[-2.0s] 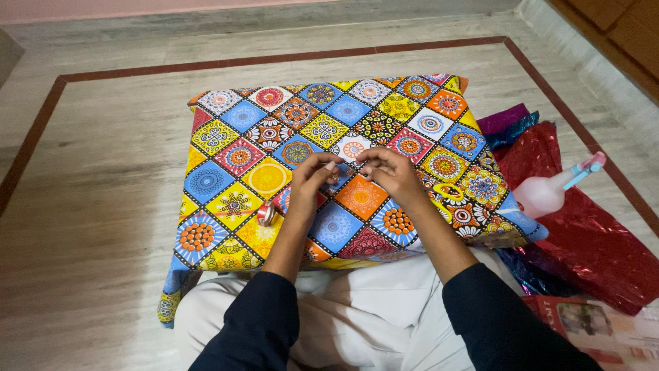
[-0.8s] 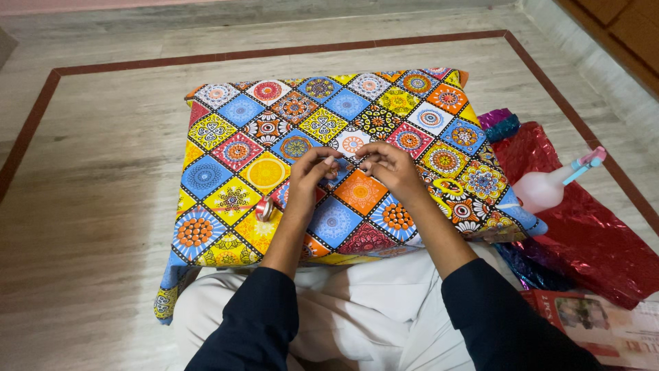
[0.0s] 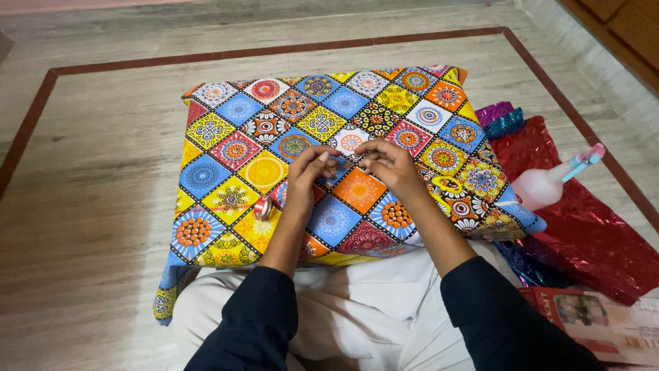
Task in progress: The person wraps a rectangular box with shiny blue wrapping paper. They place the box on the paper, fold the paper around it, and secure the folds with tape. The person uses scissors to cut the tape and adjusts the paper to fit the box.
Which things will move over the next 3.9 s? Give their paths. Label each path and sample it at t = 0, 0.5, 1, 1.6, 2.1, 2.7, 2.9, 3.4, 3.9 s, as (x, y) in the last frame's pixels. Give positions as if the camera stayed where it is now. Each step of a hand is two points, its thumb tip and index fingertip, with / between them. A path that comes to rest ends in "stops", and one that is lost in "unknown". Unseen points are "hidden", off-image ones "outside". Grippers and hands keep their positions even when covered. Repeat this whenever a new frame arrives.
white oil bottle box: hidden hidden outside outside outside outside (569, 265) (309, 143) (253, 130)
small tape roll: (263, 209) (263, 209) (263, 209) (263, 209) (263, 209) (263, 209) (263, 209) (243, 211) (208, 201)
left hand: (324, 156)/(336, 154) (314, 153)/(333, 155) (332, 151)/(340, 147) outside outside/(632, 352) outside/(632, 300) (542, 307)/(512, 261) (269, 208)/(256, 191) (223, 190)/(215, 170)
right hand: (366, 163)/(360, 151) (365, 163)/(359, 152) (420, 156)/(413, 141) outside outside outside (610, 327)/(600, 265) (332, 158)/(328, 132) (268, 134)/(266, 124)

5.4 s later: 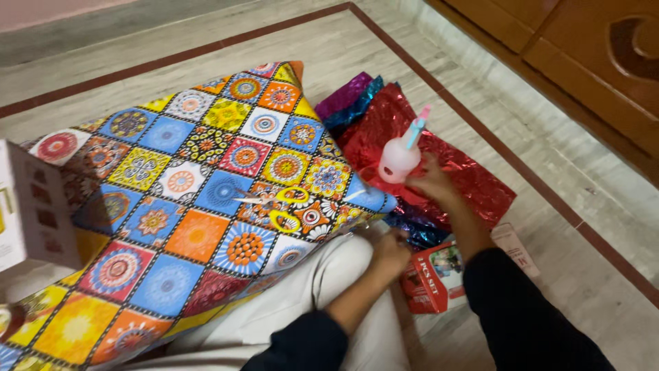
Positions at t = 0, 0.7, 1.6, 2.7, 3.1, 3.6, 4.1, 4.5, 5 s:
shiny blue wrapping paper: (402, 211) (412, 213) (408, 204) (426, 182) (242, 237) (217, 236) (223, 230) (217, 226) (242, 241)
pink spray bottle: (399, 159) (404, 152) (407, 154) (386, 177) stops
left hand: (408, 244)/(410, 239) (395, 201)/(392, 197) (401, 185)/(397, 180) (432, 255)/(435, 235) (119, 256)/(126, 238) (103, 272)/(102, 282) (119, 285)/(78, 259) (135, 291)/(107, 268) (129, 254)/(92, 268)
right hand: (402, 182)/(425, 150) (402, 162)/(427, 146) (399, 186)/(433, 149) (437, 197)/(446, 186) (460, 180)/(460, 174) (296, 212)/(305, 188) (307, 194)/(300, 171) (296, 185)/(288, 166) (316, 191)/(298, 164)

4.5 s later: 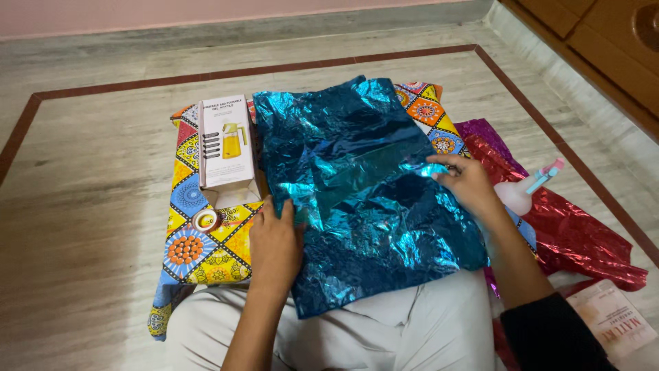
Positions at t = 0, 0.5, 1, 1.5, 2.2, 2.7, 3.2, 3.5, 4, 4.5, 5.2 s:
shiny blue wrapping paper: (366, 194) (388, 211) (384, 212) (427, 219) (432, 221) (424, 225) (401, 210) (397, 207) (400, 210) (387, 211) (381, 212)
left hand: (302, 225)/(288, 201) (302, 195)/(273, 198) (286, 184)/(281, 195) (305, 188)/(294, 192) (285, 215)/(278, 215) (270, 214)/(265, 214) (259, 262)/(248, 234) (209, 344)/(192, 323) (209, 339)/(193, 323) (344, 190)/(327, 159) (334, 187)/(316, 161)
right hand: (432, 179)/(429, 162) (461, 187)/(448, 160) (440, 161)/(436, 141) (460, 179)/(443, 164) (456, 162)/(445, 145) (478, 128)/(475, 105) (374, 235)/(370, 190) (375, 236)/(369, 193) (383, 232)/(372, 188) (382, 224)/(372, 186) (497, 234)/(509, 222)

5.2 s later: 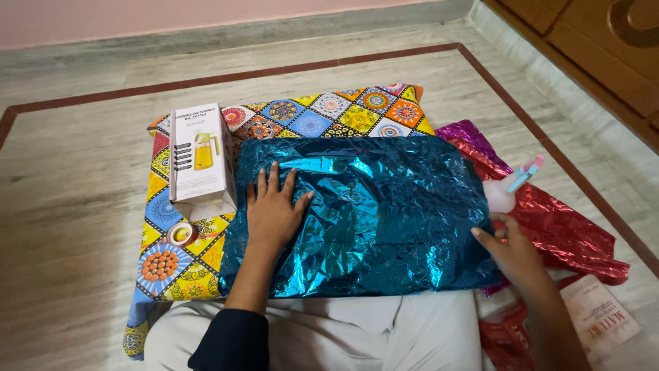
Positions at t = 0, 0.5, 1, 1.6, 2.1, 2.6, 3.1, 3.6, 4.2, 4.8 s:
shiny blue wrapping paper: (360, 216) (361, 220) (362, 221) (369, 186) (393, 155) (375, 159) (353, 162) (341, 170) (331, 163) (312, 150)
left hand: (312, 194)/(293, 168) (313, 199)/(295, 171) (319, 202)/(303, 173) (330, 221)/(317, 187) (311, 214)/(323, 183) (307, 197)/(294, 193) (267, 141)/(253, 126) (325, 187)/(304, 163) (370, 268)/(360, 198) (324, 203)/(332, 176)
right hand: (476, 232)/(488, 220) (491, 252)/(495, 212) (472, 182)/(481, 164) (455, 95)/(454, 79) (508, 107)/(509, 95) (481, 153)/(481, 143) (452, 213)/(455, 195) (412, 240)/(421, 220) (391, 248)/(394, 215) (361, 197)/(373, 173)

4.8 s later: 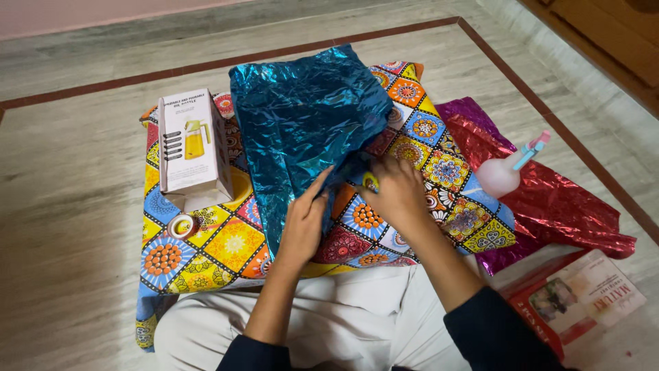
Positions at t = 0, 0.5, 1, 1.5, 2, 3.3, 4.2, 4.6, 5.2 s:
shiny blue wrapping paper: (307, 139) (323, 144) (312, 155) (325, 156) (325, 157) (341, 171) stops
yellow-handled scissors: (371, 181) (456, 179) (447, 177) stops
left hand: (323, 193)/(330, 165) (351, 232)/(354, 194) (361, 237)/(360, 199) (321, 208)/(310, 184) (302, 211)/(290, 183) (283, 197)/(275, 172) (302, 200)/(276, 174) (300, 201)/(275, 174) (302, 212)/(288, 178)
right hand: (360, 185)/(372, 160) (440, 196)/(455, 172) (403, 174)/(389, 148) (340, 197)/(342, 166) (337, 169)/(337, 137) (312, 128)/(304, 101) (246, 110)/(245, 89) (251, 73)/(252, 54) (150, 182)/(168, 112)

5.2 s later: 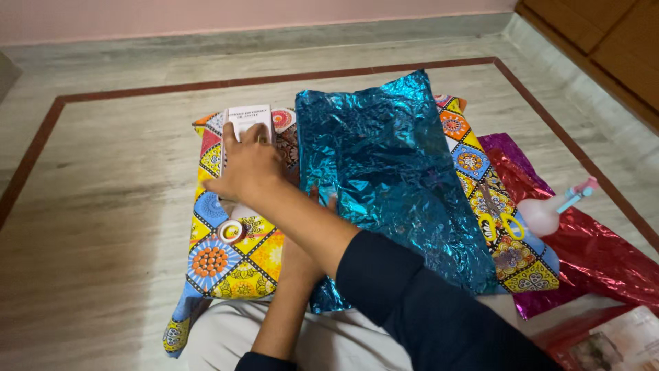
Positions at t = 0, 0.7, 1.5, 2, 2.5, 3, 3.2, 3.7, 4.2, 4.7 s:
white oil bottle box: (250, 149) (385, 148) (382, 158) (382, 160) (377, 155) (374, 151) (375, 152) (374, 151) (382, 154) (380, 155)
left hand: (346, 231)/(335, 195) (342, 225)/(338, 198) (343, 226)/(335, 197) (336, 248)/(332, 219) (336, 248)/(330, 218) (310, 174)/(306, 156) (311, 175)/(307, 156) (350, 275)/(340, 239) (352, 284)/(340, 245) (311, 316)/(333, 278)
right hand: (205, 182)/(232, 117) (414, 169)/(374, 106) (401, 174)/(371, 124) (406, 176)/(371, 124) (395, 172)/(366, 122) (395, 167)/(368, 128) (396, 171)/(368, 129) (395, 167)/(368, 132) (404, 170)/(373, 133) (401, 169)/(371, 133)

